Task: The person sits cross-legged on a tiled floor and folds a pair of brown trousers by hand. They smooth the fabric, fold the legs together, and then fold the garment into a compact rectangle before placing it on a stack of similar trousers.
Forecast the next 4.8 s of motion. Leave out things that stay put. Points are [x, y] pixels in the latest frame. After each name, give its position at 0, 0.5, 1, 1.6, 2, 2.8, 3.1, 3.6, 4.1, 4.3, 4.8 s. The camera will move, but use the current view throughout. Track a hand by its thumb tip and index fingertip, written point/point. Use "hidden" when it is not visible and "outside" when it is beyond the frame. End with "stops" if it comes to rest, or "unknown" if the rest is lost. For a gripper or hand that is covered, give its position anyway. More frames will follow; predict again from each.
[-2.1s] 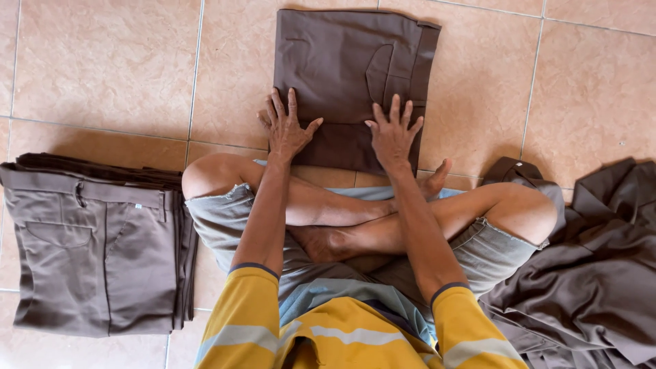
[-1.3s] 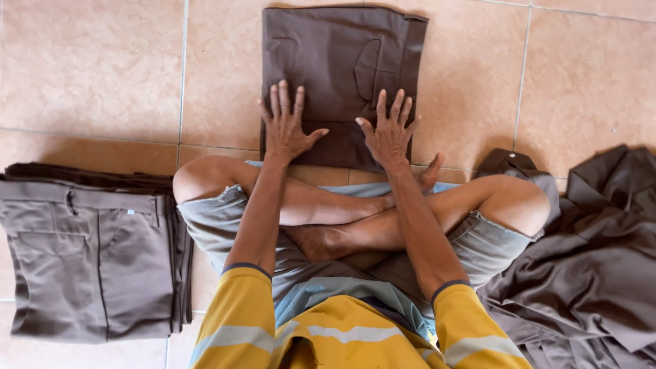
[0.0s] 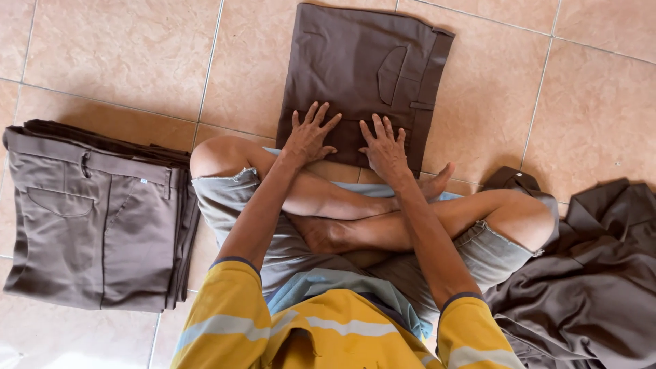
brown trousers: [362, 87] [362, 87] [362, 87] [362, 87] [362, 87] [362, 87] [362, 87] [362, 87] [344, 95] [297, 91] [5, 197]
left hand: [334, 152]/[341, 116] [334, 155]/[335, 108] [328, 154]/[318, 100] [330, 143]/[315, 100] [323, 127]/[315, 98] [297, 102]/[283, 100] [300, 102]/[282, 99] [301, 102]/[285, 90] [275, 99]/[261, 87] [218, 110]/[204, 104] outside
right hand: [360, 151]/[362, 123] [366, 157]/[385, 113] [382, 148]/[415, 110] [368, 136]/[396, 112] [365, 135]/[390, 111] [415, 123]/[436, 122] [415, 119]/[437, 122] [414, 114]/[431, 115] [405, 71]/[408, 60] [361, 53]/[361, 43] [60, 105]/[69, 103]

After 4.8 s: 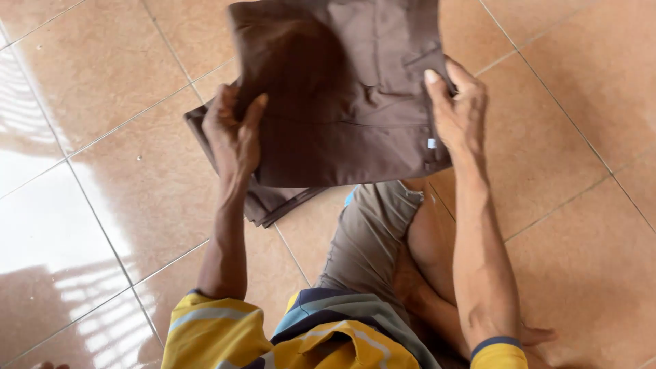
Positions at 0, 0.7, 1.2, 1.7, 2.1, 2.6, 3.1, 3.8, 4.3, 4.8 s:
brown trousers: [341, 90] [270, 119] stops
left hand: [263, 98]/[254, 100] [229, 171]/[225, 178] [234, 160]/[206, 165] [410, 113]/[384, 81] [632, 300]/outside outside outside outside outside outside
right hand: [434, 75]/[430, 75] [348, 117]/[348, 97] [340, 108]/[359, 84] [531, 163]/[577, 158] outside outside outside outside outside outside

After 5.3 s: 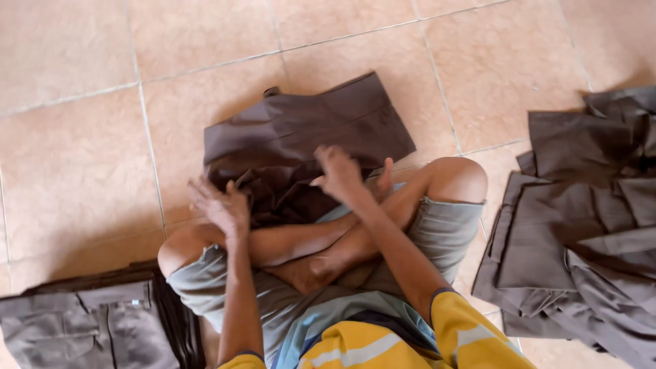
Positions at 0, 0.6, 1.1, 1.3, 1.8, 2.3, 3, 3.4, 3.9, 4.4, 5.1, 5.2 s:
brown trousers: [302, 144] [250, 151] [246, 167] [235, 172] [241, 179] [239, 178] [222, 180] [227, 180] [235, 178] [234, 167] [232, 168] [229, 166]
left hand: [233, 185]/[204, 178] [269, 190]/[243, 178] [224, 187]/[183, 204] [274, 153]/[239, 138] [278, 173]/[275, 168] [302, 189]/[276, 164] [304, 187]/[296, 165] [252, 170]/[258, 173] [227, 176]/[235, 179] [299, 143]/[295, 133] [287, 149]/[288, 144] [267, 136]/[270, 130]
right hand: [312, 187]/[317, 158] [241, 203]/[216, 183] [306, 180]/[304, 155] [301, 193]/[298, 173] [321, 158]/[323, 153] [320, 161]/[327, 156] [310, 179]/[300, 172] [309, 167]/[305, 149] [340, 171]/[339, 155] [337, 154]/[339, 152] [318, 182]/[320, 172] [321, 173]/[325, 163]

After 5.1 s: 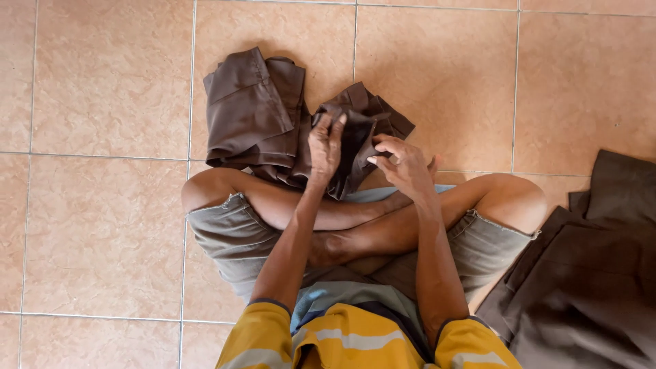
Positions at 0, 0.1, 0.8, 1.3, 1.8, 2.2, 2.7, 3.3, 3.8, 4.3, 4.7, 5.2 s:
brown trousers: [299, 125] [300, 122] [286, 126] [292, 111] [295, 92] [313, 89] [338, 79] [365, 77] [365, 72] stops
left hand: [342, 116]/[344, 111] [330, 98]/[334, 92] [370, 124]/[376, 119] [278, 75]/[266, 74] [271, 59]/[259, 66] [306, 60]/[291, 60] [206, 100]/[191, 104] [211, 124]/[194, 131] [209, 126]/[190, 133] stops
right hand: [373, 163]/[377, 152] [378, 154]/[385, 144] [378, 113]/[383, 102] [328, 177]/[332, 153] [385, 151]/[386, 140] [415, 116]/[414, 108] [432, 122]/[446, 113] [455, 123]/[456, 113] [383, 138]/[381, 135] [384, 132]/[384, 121] [384, 129]/[382, 121] [381, 128]/[380, 118]

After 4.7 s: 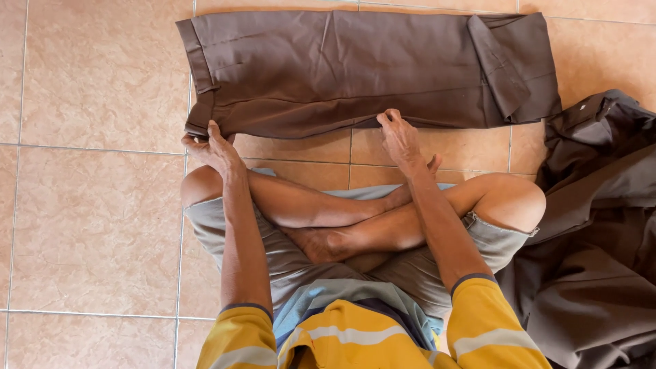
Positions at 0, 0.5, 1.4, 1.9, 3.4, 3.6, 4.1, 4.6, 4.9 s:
brown trousers: [367, 72] [367, 72] [372, 73] [369, 74] [271, 73] [306, 64] [322, 88] [287, 92] [288, 94]
left hand: [205, 126]/[186, 132] [205, 125]/[186, 132] [215, 130]/[187, 132] [363, 125]/[358, 90] [174, 51]/[178, 31] [173, 92]/[176, 77] [292, 129]/[290, 113] [265, 142]/[258, 122] [289, 131]/[283, 110]
right hand: [383, 130]/[381, 122] [380, 129]/[380, 119] [394, 124]/[392, 121] [383, 113]/[379, 111] [447, 84]/[443, 74] [437, 99]/[430, 100] [369, 146]/[375, 138] [412, 117]/[429, 115] [418, 114]/[423, 117]

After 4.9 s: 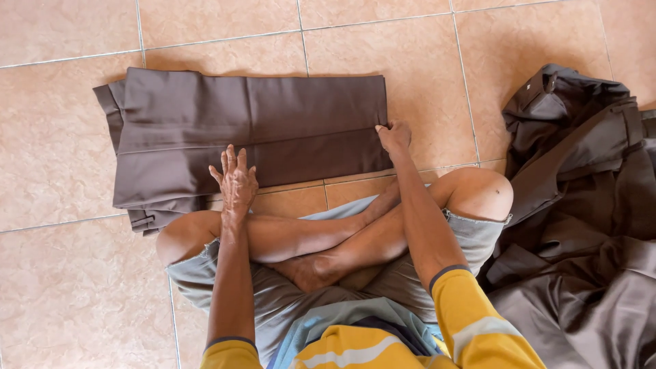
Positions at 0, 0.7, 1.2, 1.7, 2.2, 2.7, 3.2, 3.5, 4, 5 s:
brown trousers: [246, 135] [245, 137] [247, 133] [240, 134] [265, 130] [263, 131] [236, 135] [235, 135] [261, 131] [235, 137]
left hand: [254, 171]/[244, 152] [270, 178]/[255, 153] [269, 178]/[255, 153] [272, 178]/[258, 153] [283, 181]/[279, 161] [283, 181]/[281, 161] [281, 179]/[279, 162] [281, 179]/[279, 162] [285, 178]/[283, 165] [269, 165]/[253, 155]
right hand: [378, 128]/[383, 129] [366, 130]/[369, 112] [389, 120]/[395, 120] [366, 129]/[379, 121] [386, 132]/[411, 107] [393, 128]/[408, 117] [347, 126]/[352, 115] [352, 134]/[367, 122] [356, 135]/[375, 118] [355, 129]/[364, 126]

